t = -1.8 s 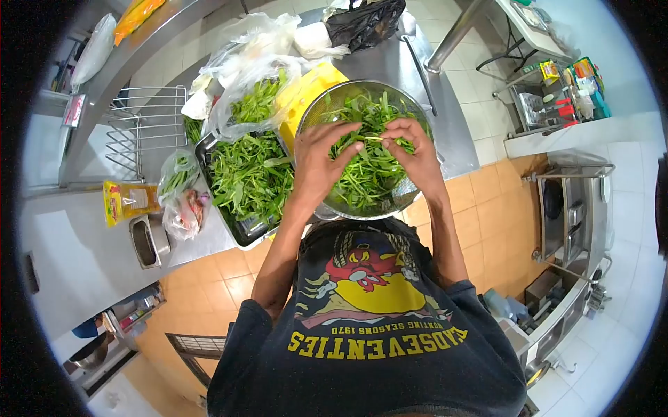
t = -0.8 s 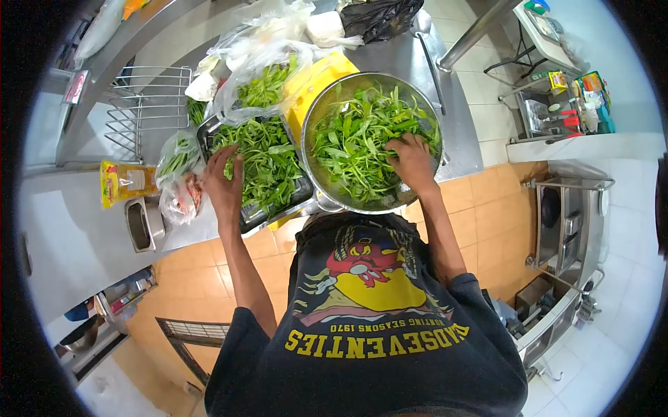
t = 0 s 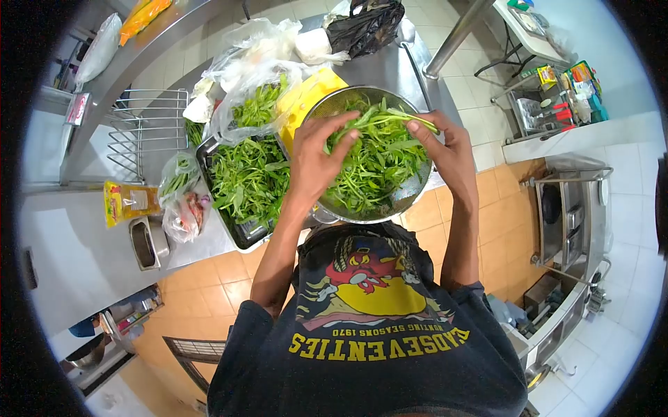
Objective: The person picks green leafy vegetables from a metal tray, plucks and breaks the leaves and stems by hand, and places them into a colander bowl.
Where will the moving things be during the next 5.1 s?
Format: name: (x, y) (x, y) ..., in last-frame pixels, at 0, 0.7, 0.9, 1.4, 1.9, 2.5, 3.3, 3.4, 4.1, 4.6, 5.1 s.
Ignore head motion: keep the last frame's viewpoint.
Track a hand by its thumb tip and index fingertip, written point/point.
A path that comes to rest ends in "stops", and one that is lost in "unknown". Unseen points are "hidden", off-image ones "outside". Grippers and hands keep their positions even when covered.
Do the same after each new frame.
long leafy green stalk: (384, 120) (374, 111) (373, 118) (355, 124) (361, 126) (366, 139) (367, 136) (363, 134) (369, 137) (385, 123) (378, 131)
left hand: (355, 135)/(353, 113) (336, 132)/(335, 127) (348, 129)/(337, 119) (345, 135)/(328, 119) (347, 146)/(337, 136) (334, 161)/(324, 163) (360, 138)/(359, 130) (355, 138)/(353, 129) (300, 114)/(301, 110) (274, 96)/(275, 88) (370, 146)/(367, 136)
right hand: (410, 126)/(411, 123) (419, 114)/(407, 123) (410, 121)/(396, 129) (406, 126)/(399, 124) (393, 136)/(385, 131) (389, 129)/(386, 117) (366, 144)/(378, 108) (366, 146)/(378, 109) (378, 146)/(374, 134) (389, 137)/(387, 127) (384, 129)/(391, 124)

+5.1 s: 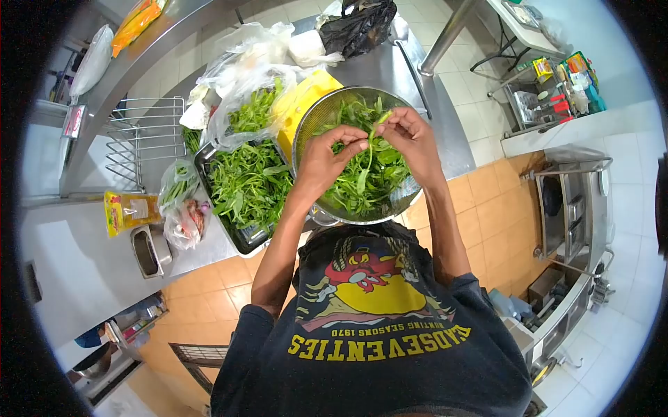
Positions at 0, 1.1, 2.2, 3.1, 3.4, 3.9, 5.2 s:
long leafy green stalk: (374, 131) (352, 139) hidden hidden hidden hidden hidden
short leafy green stalk: hidden hidden (379, 143) (357, 135) (360, 138) (356, 139) (367, 135)
left hand: (366, 146)/(364, 137) (343, 139)/(340, 118) (247, 97)/(248, 89) (349, 138)/(347, 127) (354, 144)/(352, 133) (350, 144)/(350, 135) (365, 139)/(364, 128)
right hand: (380, 130)/(387, 124) (366, 137)/(363, 129) (385, 137)/(384, 128) (372, 141)/(372, 129) (366, 144)/(367, 135) (366, 143)/(366, 134) (374, 139)/(382, 127)

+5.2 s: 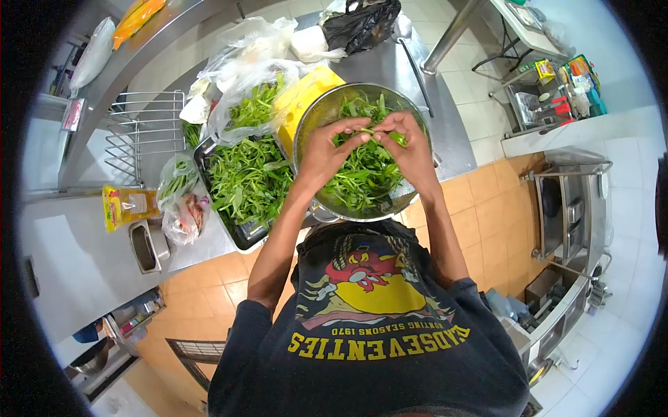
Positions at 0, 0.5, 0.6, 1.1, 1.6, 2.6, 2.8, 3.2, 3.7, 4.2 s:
short leafy green stalk: (369, 131) (365, 128) (366, 128) (362, 134) (365, 131) (259, 142) hidden hidden hidden hidden
curved leafy green stalk: hidden hidden hidden hidden hidden hidden hidden (373, 130) (380, 133) (395, 118)
left hand: (368, 136)/(367, 124) (348, 129)/(351, 123) (354, 132)/(353, 123) (361, 138)/(358, 130) (357, 131)/(361, 132) (246, 143)/(252, 141) (230, 154)/(232, 148) (298, 141)/(296, 130) (360, 131)/(358, 116) (329, 125)/(334, 112)
right hand: (376, 136)/(385, 124) (376, 137)/(377, 126) (377, 136)/(377, 126) (374, 138)/(374, 129) (374, 133)/(373, 126) (384, 129)/(385, 122) (383, 128)/(383, 120) (387, 122)/(384, 116) (396, 128)/(391, 119) (419, 115)/(416, 107)

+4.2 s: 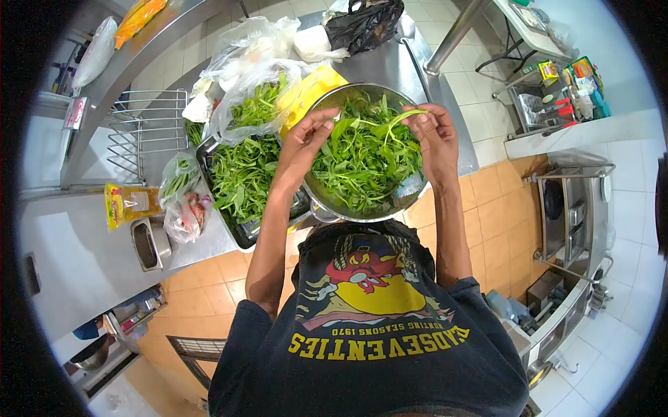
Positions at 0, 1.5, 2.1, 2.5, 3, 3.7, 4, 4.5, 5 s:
curved leafy green stalk: (397, 119) (373, 130) (373, 129) (367, 142) (241, 152) hidden hidden hidden hidden
pale green vegetable stalk: hidden hidden hidden hidden hidden (364, 130) (348, 124) (349, 125) (351, 132)
left hand: (331, 125)/(335, 112) (365, 141)/(368, 137) (368, 141)/(369, 146) (362, 146)/(362, 151) (240, 150)/(236, 144) (355, 127)/(356, 121) (334, 118)/(336, 113) (340, 124)/(338, 115) (355, 136)/(356, 135)
right hand: (421, 117)/(418, 108) (379, 135)/(379, 130) (374, 137)/(374, 139) (381, 135)/(384, 130) (391, 124)/(392, 120) (377, 144)/(374, 128) (392, 132)/(387, 115) (376, 140)/(374, 130) (370, 142)/(368, 133)

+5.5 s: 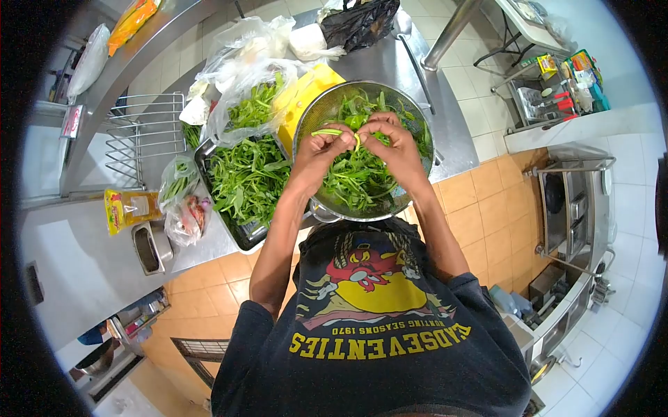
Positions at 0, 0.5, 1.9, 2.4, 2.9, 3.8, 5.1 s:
left hand: (350, 137)/(354, 136) (343, 133)/(349, 132) (342, 138)/(342, 128) (341, 136)/(340, 128) (230, 175)/(225, 168) (355, 150)/(353, 139) (253, 108)/(295, 91)
right hand: (361, 142)/(360, 136) (361, 142)/(361, 132) (370, 134)/(364, 132) (362, 143)/(358, 138) (373, 140)/(368, 131) (377, 131)/(371, 127) (382, 136)/(374, 134)

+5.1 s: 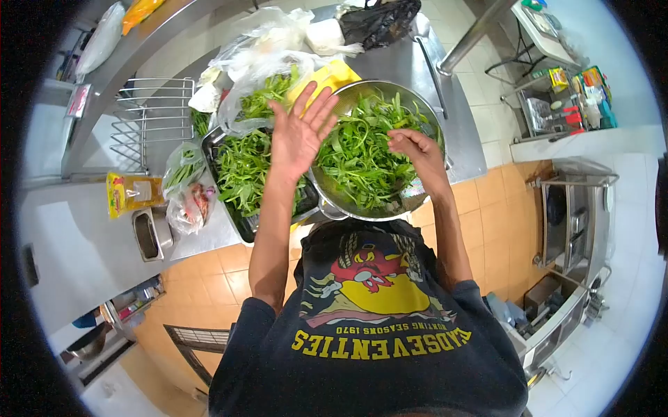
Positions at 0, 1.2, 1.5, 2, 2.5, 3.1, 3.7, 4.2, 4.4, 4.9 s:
bunch of leafy greens: (365, 151) (365, 151) (365, 151) (365, 151) (382, 150) (387, 147) (388, 138) (382, 144) (387, 143) (400, 119)
left hand: (270, 99)/(314, 84) (290, 112)/(339, 88) (296, 118)/(335, 100) (345, 127)/(348, 119) (362, 170)/(366, 154) (348, 140)/(343, 120) (348, 175)/(339, 138) (343, 164)/(349, 148) (358, 148)/(361, 139) (375, 122)/(382, 114)
right hand: (398, 137)/(389, 134) (410, 121)/(402, 118) (458, 118)/(455, 118) (452, 127)/(458, 114) (406, 143)/(405, 132) (382, 180)/(381, 165) (414, 133)/(412, 125) (400, 149)/(392, 143) (403, 150)/(397, 142) (392, 144)/(392, 133)

